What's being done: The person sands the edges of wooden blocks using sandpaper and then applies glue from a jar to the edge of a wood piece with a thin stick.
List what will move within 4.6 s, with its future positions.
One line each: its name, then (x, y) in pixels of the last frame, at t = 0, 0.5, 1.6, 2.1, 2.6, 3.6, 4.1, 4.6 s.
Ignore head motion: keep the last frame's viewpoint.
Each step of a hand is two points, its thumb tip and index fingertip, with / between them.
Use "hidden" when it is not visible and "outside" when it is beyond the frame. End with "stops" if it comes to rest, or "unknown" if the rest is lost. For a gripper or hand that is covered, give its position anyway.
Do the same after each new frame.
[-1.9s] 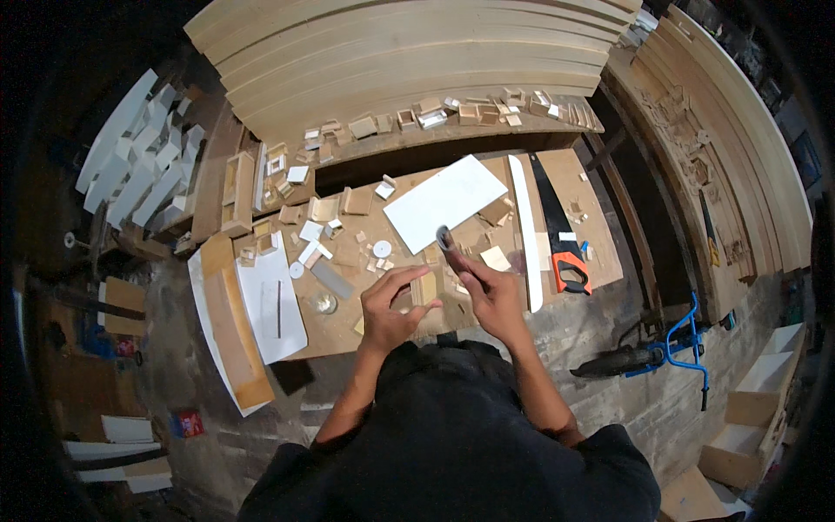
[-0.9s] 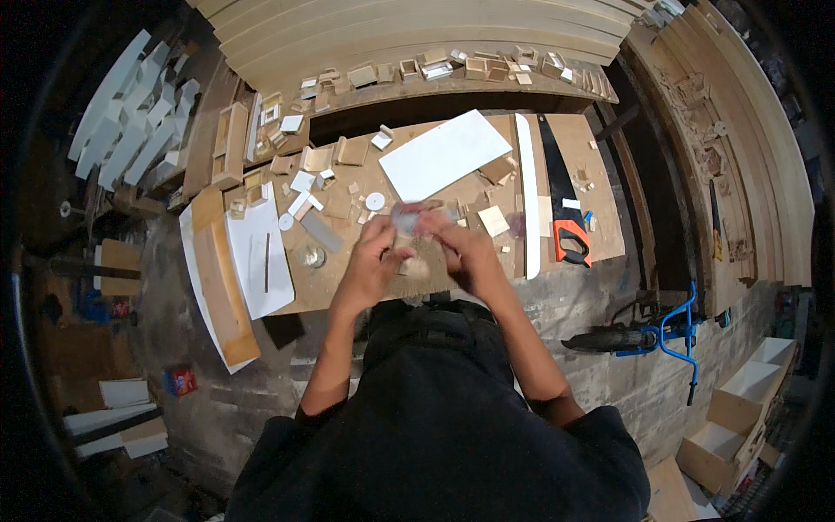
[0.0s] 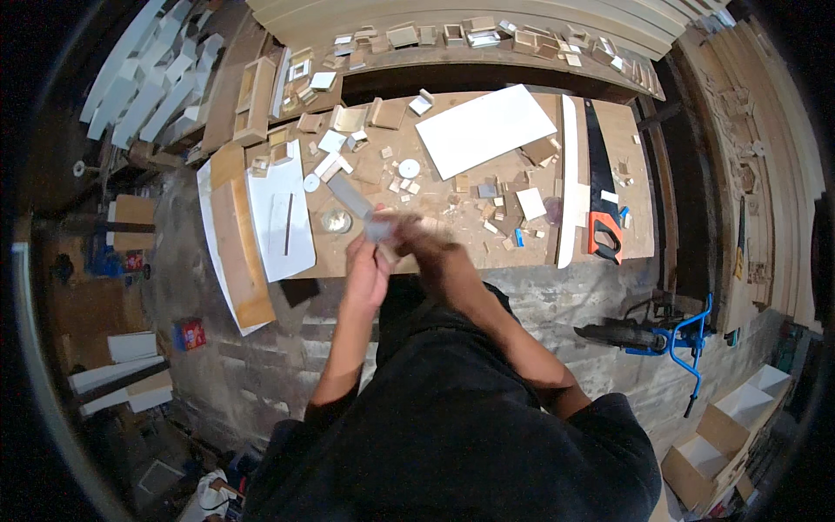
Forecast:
rolled reddish sandpaper: (385, 230) (397, 266) (470, 197) stops
thick yellowish plywood block: (388, 251) (395, 247) (446, 276) (477, 263) (475, 247) (341, 228) (350, 232) (342, 236)
thin brown plywood panel: (501, 275) (501, 275) (501, 275) (422, 225) (399, 205) (162, 244) (167, 231) (166, 228)
left hand: (361, 225)/(377, 216) (375, 245)/(391, 240) (429, 266)/(446, 264) (426, 238)/(434, 217) (426, 241)/(426, 221) (314, 261)/(341, 202) (308, 268)/(304, 187) (294, 275)/(308, 199)
right hand: (423, 260)/(404, 233) (425, 292)/(404, 274) (454, 295)/(443, 253) (471, 289)/(476, 245) (463, 275)/(480, 225) (350, 264)/(338, 184) (343, 276)/(360, 184) (325, 278)/(356, 194)

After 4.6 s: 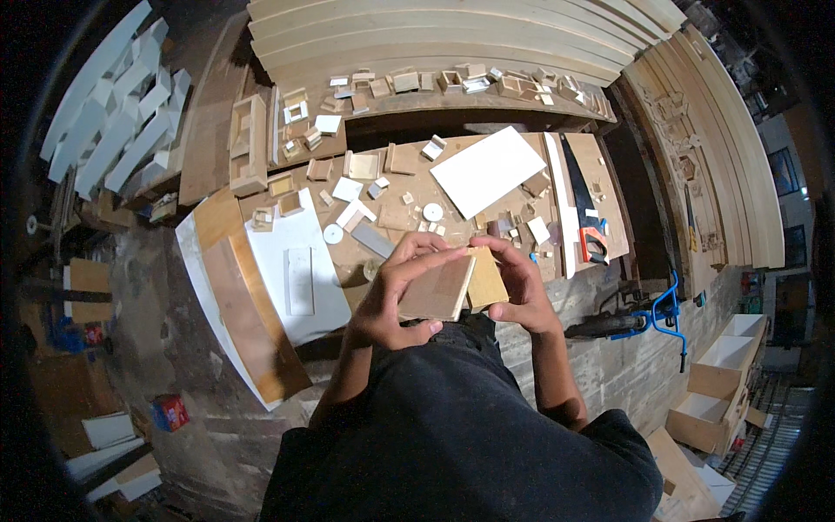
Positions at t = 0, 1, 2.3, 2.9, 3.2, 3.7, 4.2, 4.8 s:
thick yellowish plywood block: (487, 278) (462, 285) (485, 301) (492, 307) (493, 301) (524, 286) (485, 258) (480, 281)
thin brown plywood panel: (437, 287) (424, 292) (454, 325) (462, 322) (473, 318) (492, 311) (471, 303) (464, 321)
left hand: (438, 326)/(458, 247) (423, 306)/(428, 241) (469, 375)/(445, 273) (457, 323)/(456, 271) (473, 323)/(464, 268) (496, 349)/(475, 261) (480, 333)/(444, 252) (480, 361)/(443, 269)
right hand: (488, 318)/(480, 240) (463, 332)/(464, 237) (483, 322)/(486, 276) (503, 336)/(496, 263) (506, 328)/(499, 262) (515, 331)/(516, 242) (504, 274)/(496, 265) (476, 302)/(486, 267)

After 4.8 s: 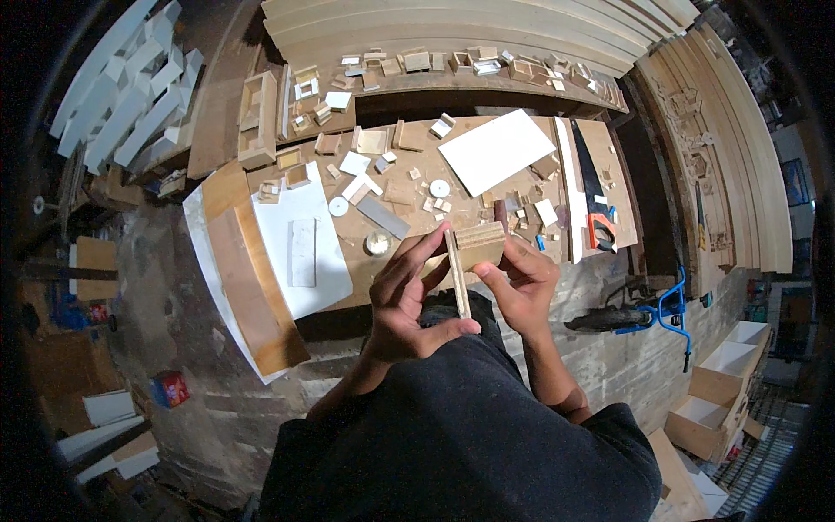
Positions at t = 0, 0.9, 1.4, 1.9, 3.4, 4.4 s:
thick yellowish plywood block: (480, 245) (482, 268) (484, 272) (488, 283) (489, 251) (474, 275)
thin brown plywood panel: (458, 274) (445, 276) (448, 286) (457, 306) (460, 290) (438, 270)
left hand: (476, 327)/(441, 227) (422, 267)/(449, 235) (431, 286)/(448, 240) (468, 361)/(446, 249) (467, 335)/(455, 239) (425, 307)/(432, 272)
right hand: (476, 267)/(486, 232) (483, 320)/(488, 213) (484, 321)/(489, 221) (491, 307)/(492, 248) (458, 307)/(494, 233) (465, 318)/(479, 229)

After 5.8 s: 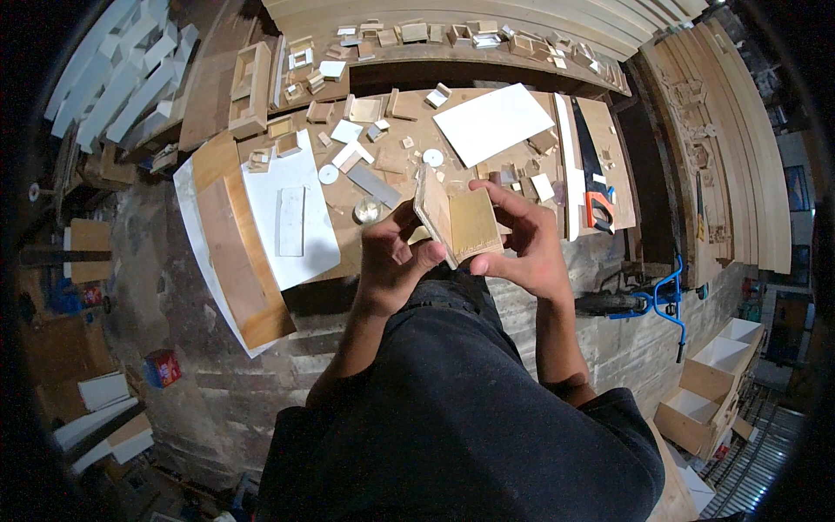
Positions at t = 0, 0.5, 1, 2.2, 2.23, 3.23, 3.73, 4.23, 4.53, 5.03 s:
thick yellowish plywood block: (474, 223) (476, 235) (468, 234) (440, 206) (440, 205) (490, 218) (503, 220) (522, 204) (478, 236) (357, 245)
thin brown plywood panel: (434, 214) (433, 226) (424, 227) (397, 196) (397, 196) (435, 218) (458, 218) stops
left hand: (445, 246)/(440, 206) (458, 293)/(434, 193) (452, 289)/(425, 192) (424, 240)/(412, 191) (423, 240)/(411, 191) (448, 220)/(448, 234) (457, 227)/(450, 215) (477, 220)/(469, 196) (491, 265)/(472, 210) (374, 264)/(347, 231)
right hand: (467, 270)/(474, 185) (469, 294)/(477, 184) (461, 287)/(465, 182) (442, 227)/(443, 180) (442, 228)/(443, 179) (534, 207)/(452, 201) (530, 187)/(475, 223) (531, 173)/(506, 220) (470, 204)/(454, 245) (389, 213)/(396, 205)

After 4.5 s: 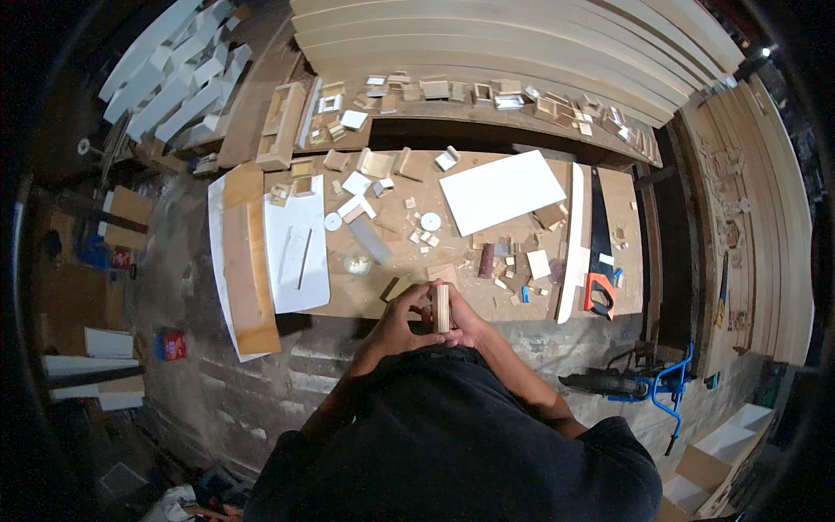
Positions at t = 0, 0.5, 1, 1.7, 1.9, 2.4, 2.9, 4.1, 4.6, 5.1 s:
thick yellowish plywood block: (441, 308) (339, 293) (342, 292) (337, 293) (333, 293) (333, 295) (313, 264) (313, 258) (307, 251) (294, 258)
thin wooden glue applicator stick: hidden (374, 263) (379, 265) (379, 267) (378, 266) (380, 264) (350, 254) (351, 245) (345, 239) (341, 247)
left hand: (445, 338)/(438, 283) (351, 312)/(333, 278) (346, 312)/(337, 276) (342, 313)/(337, 275) (337, 312)/(332, 274) (337, 314)/(332, 276) (313, 294)/(314, 238) (312, 291)/(312, 216) (310, 288)/(303, 210) (301, 293)/(288, 217)
right hand: (441, 276)/(419, 312) (377, 268)/(387, 261) (383, 269)/(388, 266) (384, 265)/(392, 267) (383, 263)/(391, 265) (386, 262)/(395, 266) (369, 253)/(369, 261) (373, 251)/(377, 251) (368, 245)/(371, 248) (364, 252)/(368, 257)

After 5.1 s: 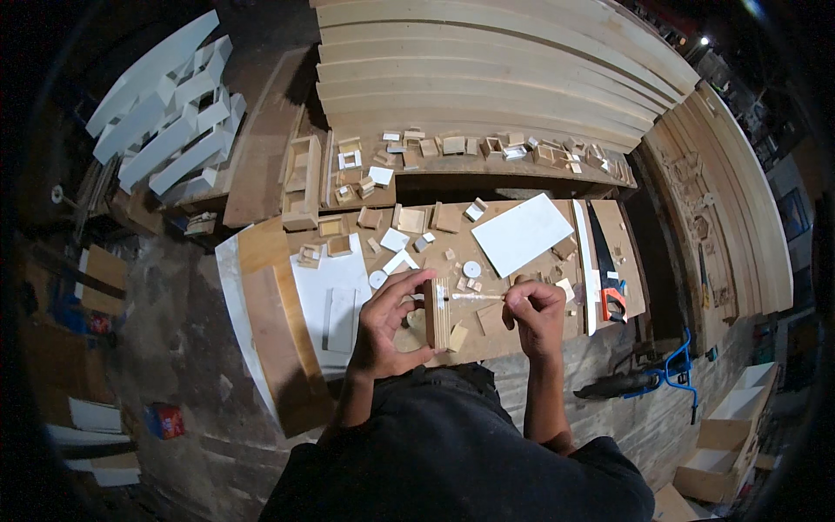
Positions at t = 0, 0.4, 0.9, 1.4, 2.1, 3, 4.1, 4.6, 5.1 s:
thick yellowish plywood block: (437, 313) (425, 319) (429, 328) (436, 330) (442, 335) (447, 352) (453, 369) (450, 363) (443, 351)
thin wooden glue applicator stick: (478, 296) (463, 313) (452, 312) (454, 314) (470, 304) (478, 315) (487, 329) (482, 341) (471, 334)
left hand: (443, 347)/(429, 273) (430, 350)/(414, 277) (436, 364)/(418, 285) (441, 368)/(425, 288) (446, 371)/(430, 293) (448, 388)/(435, 309) (443, 396)/(446, 324) (442, 394)/(446, 319) (434, 384)/(437, 307)
right hand: (507, 297)/(505, 302) (494, 309)/(493, 310) (485, 317)/(491, 304) (486, 317)/(491, 304) (495, 312)/(501, 297) (504, 320)/(513, 311) (521, 327)/(518, 327) (515, 326)/(512, 327) (500, 319)/(499, 320)

